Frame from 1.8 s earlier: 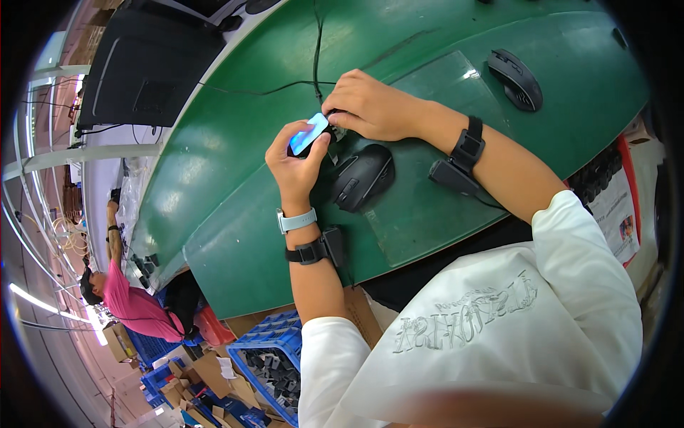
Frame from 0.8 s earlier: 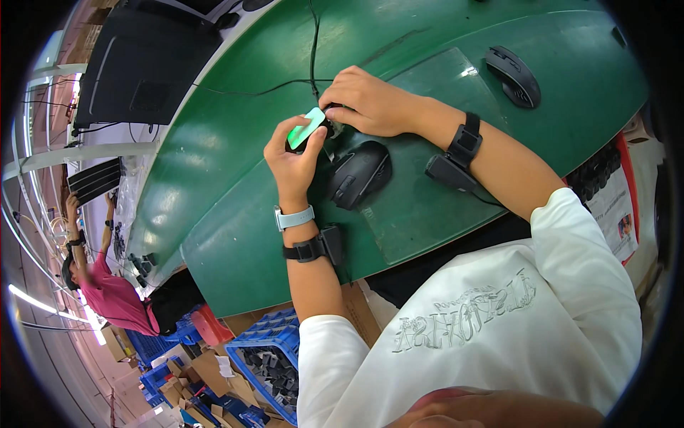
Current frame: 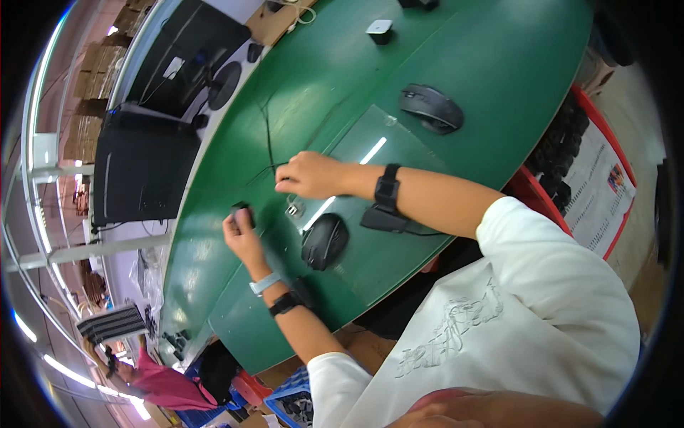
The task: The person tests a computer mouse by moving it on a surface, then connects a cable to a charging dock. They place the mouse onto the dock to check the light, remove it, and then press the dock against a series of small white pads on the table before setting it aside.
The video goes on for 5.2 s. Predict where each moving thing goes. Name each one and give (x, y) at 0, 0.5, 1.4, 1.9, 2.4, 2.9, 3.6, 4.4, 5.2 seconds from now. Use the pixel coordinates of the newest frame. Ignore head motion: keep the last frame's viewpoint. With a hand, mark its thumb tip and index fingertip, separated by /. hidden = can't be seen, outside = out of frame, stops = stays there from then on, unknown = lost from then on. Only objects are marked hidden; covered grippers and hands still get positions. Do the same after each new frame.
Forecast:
black charging dock with light-up base: (243, 215) (228, 232) stops
black charging dock with light-up base: (381, 31) (381, 31) (255, 204) (264, 206) (266, 207) (251, 209) (261, 205) hidden hidden
black computer mouse: (325, 241) (325, 241) (325, 241) (325, 241) (325, 241) (326, 245) (285, 170) (271, 201) (272, 205)
thin black charging cable: (260, 172) hidden hidden (256, 177) (242, 186) (252, 159) (223, 183) (228, 199) (230, 197)
left hand: (247, 211)/(242, 211) (336, 59)/(319, 42) (261, 208)/(244, 194) (287, 208)/(258, 197) (295, 199)/(267, 187) (239, 205)/(249, 193) (282, 203)/(254, 180) (292, 210)/(275, 189) (292, 213)/(272, 187)
right hand: (280, 191)/(283, 185) (293, 206)/(287, 202) (273, 188)/(269, 183) (283, 190)/(284, 188) (287, 182)/(288, 181) (346, 239)/(307, 235) (289, 170)/(272, 146) (291, 216)/(266, 178) (291, 221)/(265, 184)

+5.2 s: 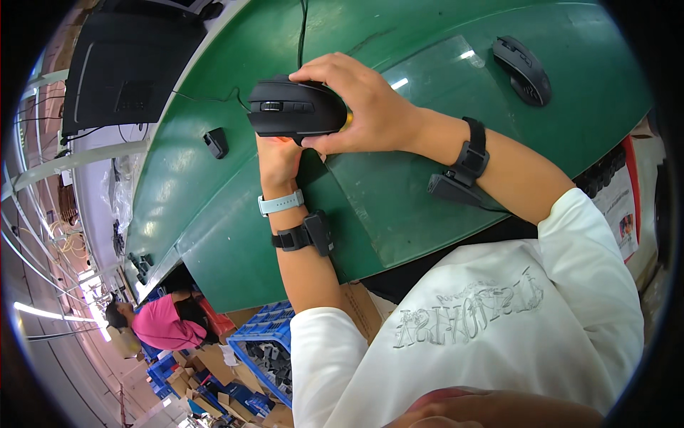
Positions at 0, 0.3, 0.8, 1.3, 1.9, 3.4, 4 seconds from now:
black charging dock with light-up base: hidden hidden hidden hidden (282, 107) (278, 115) (295, 114)
black computer mouse: (298, 109) (298, 110) (298, 111) (298, 109) (298, 78) (435, 144) (435, 144)
black computer mouse: (522, 71) (522, 71) (522, 71) (522, 71) (522, 71) (348, 58) (336, 81)
thin black charging cable: (232, 93) (231, 94) (228, 98) (227, 100) (226, 103) (223, 76) (236, 75)
left hand: (311, 128)/(291, 91) (312, 128)/(289, 93) (314, 127)/(292, 94) (314, 128)/(293, 94) (289, 121)/(270, 91) (312, 99)/(280, 94) (327, 97)/(298, 91)
right hand: (314, 138)/(295, 78) (314, 138)/(295, 78) (316, 137)/(295, 79) (316, 137)/(296, 79) (313, 122)/(300, 61) (356, 22)/(314, 53) (341, 72)/(315, 56)

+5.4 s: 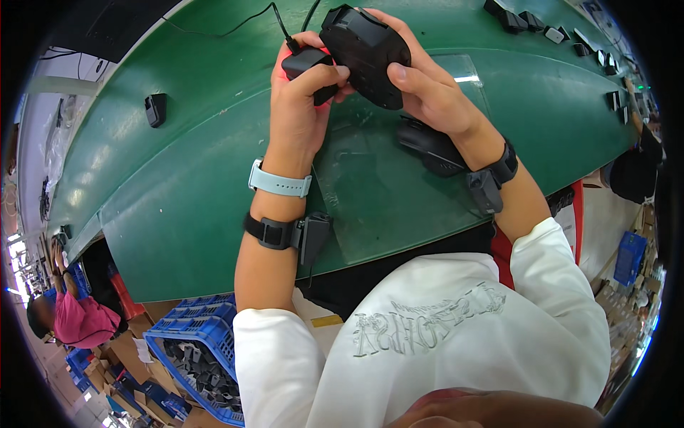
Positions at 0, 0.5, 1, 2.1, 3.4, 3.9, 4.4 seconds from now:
black charging dock with light-up base: (309, 71) (309, 70) (309, 69) (309, 68) (323, 68) (329, 67) (336, 66)
black computer mouse: (367, 56) (365, 55) (368, 53) (366, 51) (386, 27) (384, 56) (421, 25)
thin black charging cable: (251, 17) (248, 17) (243, 18) (241, 23) (247, 28) (242, 35) (267, 22)
left hand: (337, 67)/(322, 43) (340, 69)/(321, 42) (344, 66)/(323, 43) (342, 63)/(324, 40) (350, 86)/(322, 42) (335, 89)/(320, 54) (340, 88)/(321, 37)
right hand: (382, 63)/(354, 15) (387, 57)/(357, 12) (403, 58)/(367, 21) (401, 48)/(367, 21) (361, 75)/(387, 5) (348, 107)/(379, 30) (401, 48)/(391, 9)

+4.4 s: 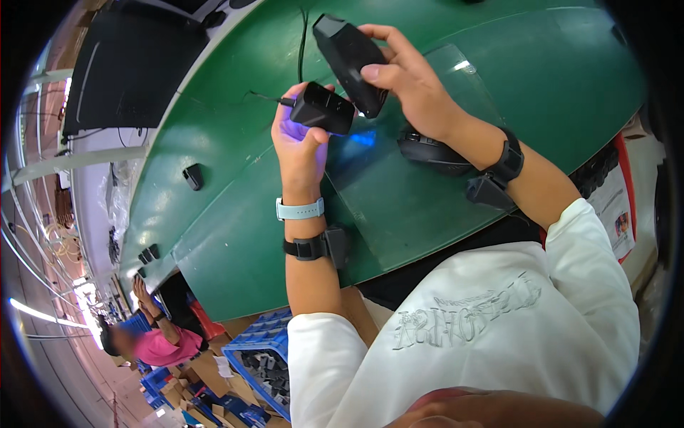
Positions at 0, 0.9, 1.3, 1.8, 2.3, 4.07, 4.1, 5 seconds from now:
black charging dock with light-up base: (323, 108) (332, 103) (331, 104) hidden hidden (313, 97) (313, 96) (300, 116)
black computer mouse: (433, 151) (433, 151) (433, 151) hidden hidden (434, 143) (428, 136) (335, 103)
black computer mouse: (352, 62) (355, 67) (342, 69) (328, 110) (328, 117) (528, 57) stops
left hand: (325, 132)/(306, 82) (354, 118)/(311, 84) (351, 121)/(314, 78) (336, 122)/(319, 94) (332, 125)/(314, 95) (287, 100)/(303, 74) (289, 100)/(304, 74) (341, 129)/(308, 96)
right hand: (362, 77)/(347, 38) (359, 86)/(352, 31) (353, 96)/(349, 36) (349, 135)/(337, 79) (347, 141)/(338, 86) (446, 160)/(430, 103) (438, 154)/(423, 97) (341, 138)/(340, 73)

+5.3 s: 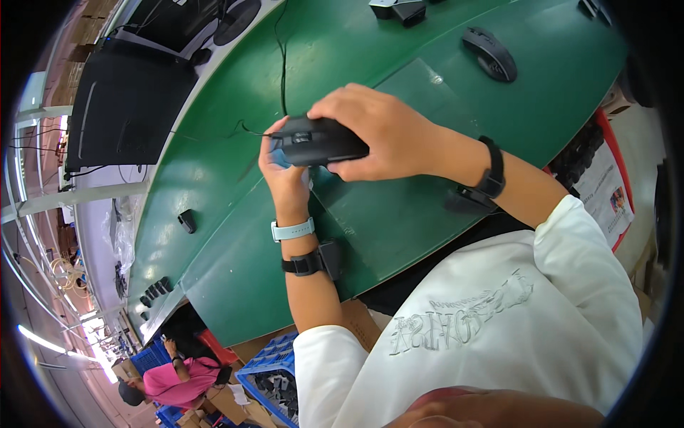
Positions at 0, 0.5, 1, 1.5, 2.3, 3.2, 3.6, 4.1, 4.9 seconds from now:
black charging dock with light-up base: (281, 153) (301, 146) (297, 143) (299, 138) hidden (291, 140) (262, 140) (267, 139) (270, 161)
black computer mouse: (318, 140) (430, 177) stops
black computer mouse: (489, 55) (480, 56) (340, 66) (316, 92) (299, 144) (303, 87) outside outside outside
thin black charging cable: (237, 125) (264, 125) (240, 124) (235, 131) (234, 132) (233, 128) (213, 135) (217, 137) (239, 88)
left hand: (313, 149)/(288, 120) (293, 150)/(289, 109) (304, 145)/(292, 111) (314, 143)/(287, 115) (308, 153)/(289, 117) (288, 161)/(273, 126) (273, 150)/(262, 130) (271, 140)/(268, 122) (275, 134)/(277, 121)
right hand: (344, 160)/(322, 115) (465, 98)/(467, 53) (346, 53)/(320, 55) (318, 113)/(304, 56) (316, 168)/(290, 116) (308, 118)/(311, 57) outside (428, 164)/(427, 120) (359, 159)/(339, 139)

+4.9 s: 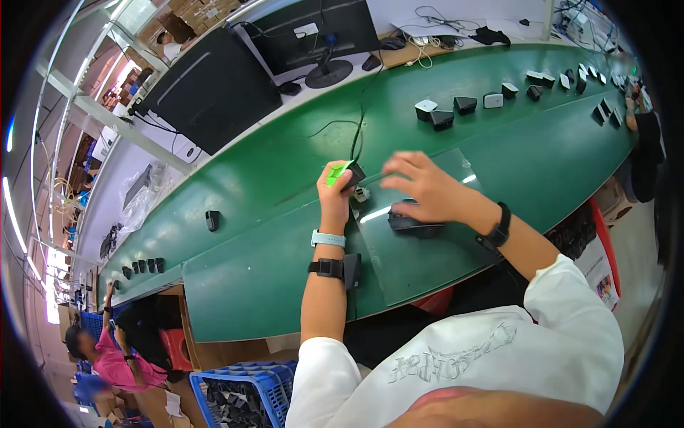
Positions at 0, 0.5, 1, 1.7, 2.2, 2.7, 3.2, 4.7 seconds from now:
black charging dock with light-up base: (346, 175) (362, 179) (365, 177) (339, 165) (258, 193) stops
black charging dock with light-up base: (425, 109) (425, 109) (425, 109) (425, 109) (425, 109) (422, 111) (361, 133) (386, 161)
thin black charging cable: (330, 123) (344, 148) (349, 143) (345, 140) (347, 146) (320, 133) (368, 145) hidden
left hand: (342, 168)/(346, 160) (371, 193)/(362, 173) (366, 192)/(358, 177) (328, 170)/(322, 166) (239, 183)/(234, 198) (399, 130)/(410, 115) (332, 143)/(332, 134) (330, 164)/(335, 157)
right hand: (400, 204)/(392, 184) (381, 183)/(382, 176) (379, 180)/(381, 177) (379, 166)/(380, 166) (375, 170)/(376, 171) (382, 180)/(382, 176) (378, 167)/(382, 166) (371, 182)/(365, 160)

